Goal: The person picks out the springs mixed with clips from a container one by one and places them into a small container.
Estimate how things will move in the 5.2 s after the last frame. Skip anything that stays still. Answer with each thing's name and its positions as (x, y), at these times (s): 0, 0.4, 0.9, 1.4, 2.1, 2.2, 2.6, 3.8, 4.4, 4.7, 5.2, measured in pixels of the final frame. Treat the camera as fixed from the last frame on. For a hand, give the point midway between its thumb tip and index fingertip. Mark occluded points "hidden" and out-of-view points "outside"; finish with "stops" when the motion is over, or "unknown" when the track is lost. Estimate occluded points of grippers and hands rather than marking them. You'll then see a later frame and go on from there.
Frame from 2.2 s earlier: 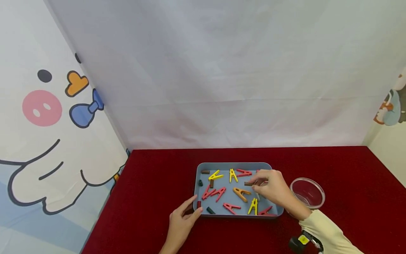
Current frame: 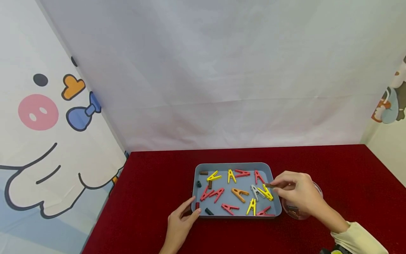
brown spring: (270, 186) (274, 185) (279, 186) (283, 186) (289, 187) (290, 187) (296, 189) (301, 191) hidden hidden hidden
right hand: (266, 184) (270, 184) (274, 185) (278, 186) (284, 187) (285, 187) (292, 187) (295, 187) (296, 188) (293, 186) (284, 184)

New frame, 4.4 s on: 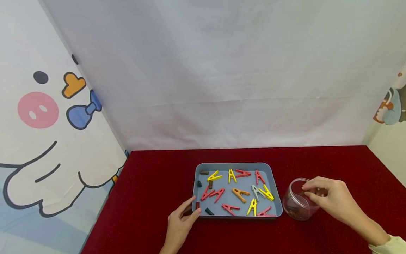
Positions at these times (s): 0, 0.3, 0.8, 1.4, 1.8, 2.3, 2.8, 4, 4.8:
right hand: (297, 189) (295, 186) (285, 185) (268, 188) (262, 189) (251, 190) (244, 191) (224, 196) (214, 200)

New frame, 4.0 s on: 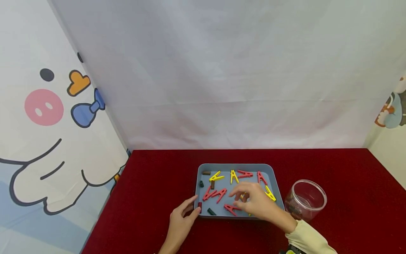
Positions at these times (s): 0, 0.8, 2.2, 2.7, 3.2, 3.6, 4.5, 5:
dark green spring: (211, 212) (211, 212) (211, 212) (212, 211) (213, 209) (213, 208) (216, 203) (217, 201)
right hand: (227, 196) (217, 201) (208, 206) (208, 207) (208, 205) (207, 205) (212, 199) (214, 198)

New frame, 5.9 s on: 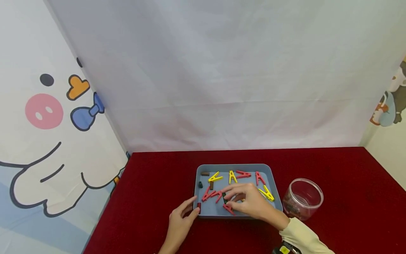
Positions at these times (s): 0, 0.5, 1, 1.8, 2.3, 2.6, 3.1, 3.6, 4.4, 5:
dark green spring: (225, 198) (231, 196) (237, 195) (252, 193) (257, 191) (264, 191) (274, 189) (281, 189) (295, 188) (302, 188)
right hand: (222, 197) (228, 196) (233, 195) (247, 193) (253, 192) (260, 192) (268, 190) (276, 189) (290, 189) (295, 188)

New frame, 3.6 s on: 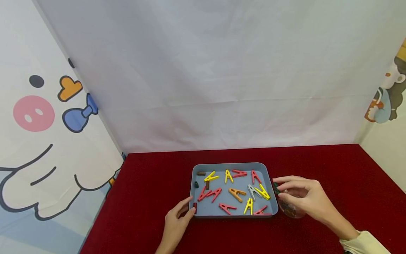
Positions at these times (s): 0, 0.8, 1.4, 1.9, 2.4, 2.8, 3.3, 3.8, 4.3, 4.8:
dark green spring: (277, 188) (291, 187) (298, 186) hidden hidden hidden hidden hidden hidden hidden
right hand: (271, 189) (285, 188) (291, 187) (290, 186) (279, 186) (268, 187) (256, 189) (242, 190) (227, 192) (216, 197)

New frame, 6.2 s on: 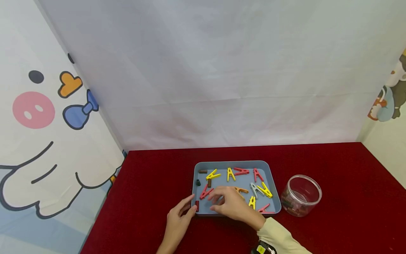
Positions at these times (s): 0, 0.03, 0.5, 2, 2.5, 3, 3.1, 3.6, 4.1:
dark red spring: (197, 205) (197, 205) (197, 205) (199, 204) (202, 202) (206, 200) (207, 200) (213, 199) (219, 199)
right hand: (206, 200) (206, 200) (201, 200) (196, 201) (199, 199) (203, 197) (204, 197) (209, 196) (216, 197)

